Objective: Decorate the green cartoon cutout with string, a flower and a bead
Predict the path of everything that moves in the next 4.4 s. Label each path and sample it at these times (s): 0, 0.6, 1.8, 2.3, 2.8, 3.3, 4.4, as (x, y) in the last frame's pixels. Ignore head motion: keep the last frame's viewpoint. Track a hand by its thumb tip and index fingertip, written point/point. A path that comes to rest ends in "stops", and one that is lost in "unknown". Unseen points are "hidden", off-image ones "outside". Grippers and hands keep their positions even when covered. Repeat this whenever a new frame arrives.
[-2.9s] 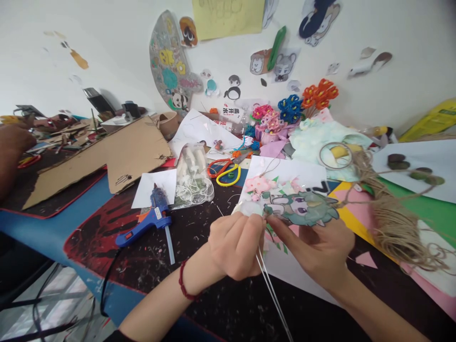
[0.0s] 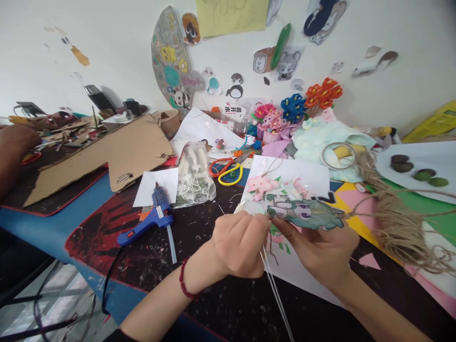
green cartoon character cutout: (304, 212) (313, 208) (314, 209) (309, 211) stops
thin white string: (275, 292) (264, 299) (270, 299) (274, 296) (270, 299) (280, 293) (281, 299)

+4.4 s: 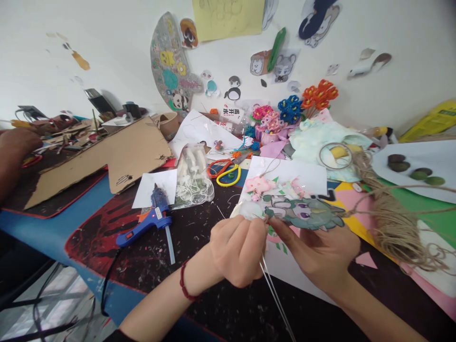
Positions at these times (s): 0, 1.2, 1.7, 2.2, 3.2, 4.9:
green cartoon character cutout: (304, 212) (307, 215) (308, 216) (306, 223) (306, 214) (308, 215)
thin white string: (275, 296) (273, 296) (271, 297) (274, 297) (271, 297) (266, 301)
right hand: (272, 221)/(272, 219) (273, 219)/(277, 227) (273, 222)/(275, 227) (271, 227)/(271, 225) (270, 223)/(273, 226) (272, 231)/(272, 230)

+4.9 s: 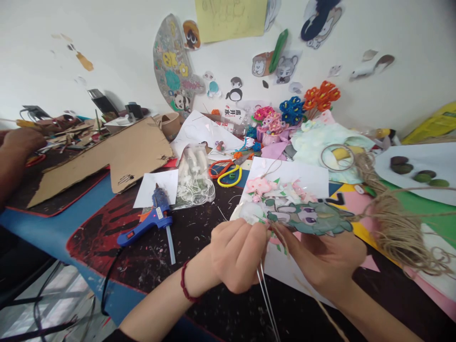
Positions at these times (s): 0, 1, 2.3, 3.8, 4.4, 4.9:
green cartoon character cutout: (309, 217) (331, 180) (300, 164) stops
left hand: (261, 233)/(268, 243) (234, 197)/(239, 198) (283, 191)/(288, 194) (268, 174)/(276, 163) (277, 192)/(279, 198) (276, 188)/(278, 197)
right hand: (273, 233)/(273, 231) (300, 194)/(294, 201) (300, 185)/(296, 193) (280, 189)/(282, 199) (283, 187)/(291, 200) (289, 183)/(293, 195)

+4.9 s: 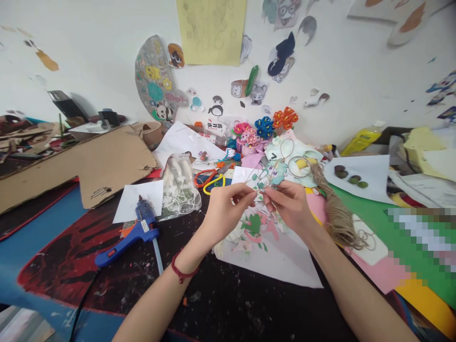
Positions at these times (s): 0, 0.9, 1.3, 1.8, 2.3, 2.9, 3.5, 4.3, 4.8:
left hand: (256, 194)/(258, 202) (248, 182)/(246, 192) (254, 188)/(255, 204) (260, 193)/(258, 205) (260, 195)/(259, 205) (268, 200)/(262, 187) (265, 199)/(265, 209) (257, 197)/(258, 206) (254, 195)/(259, 201)
right hand: (265, 190)/(269, 200) (263, 191)/(269, 202) (265, 192)/(271, 203) (263, 194)/(267, 202) (264, 193)/(268, 202) (262, 197)/(270, 207) (268, 190)/(279, 204) (265, 185)/(267, 188) (269, 182)/(267, 187)

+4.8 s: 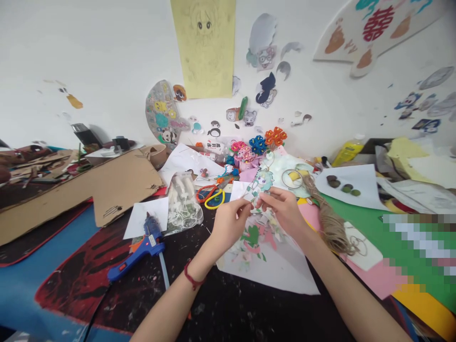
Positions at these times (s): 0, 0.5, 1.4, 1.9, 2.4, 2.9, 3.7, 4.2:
green cartoon character cutout: (261, 183) (264, 190) (264, 207) (258, 209) (277, 193) (274, 191) (270, 191) (273, 195)
left hand: (249, 206)/(254, 212) (251, 207)/(254, 217) (257, 204)/(252, 220) (257, 202)/(255, 211) (216, 197)/(213, 195) (210, 195)/(212, 194) (239, 217)/(240, 214) (212, 196)/(210, 191)
right hand: (260, 195)/(260, 199) (258, 198)/(257, 200) (257, 211)/(249, 207) (256, 214)/(253, 212) (288, 183)/(288, 180) (286, 182)/(290, 180) (277, 187)/(279, 181) (279, 192)/(280, 184)

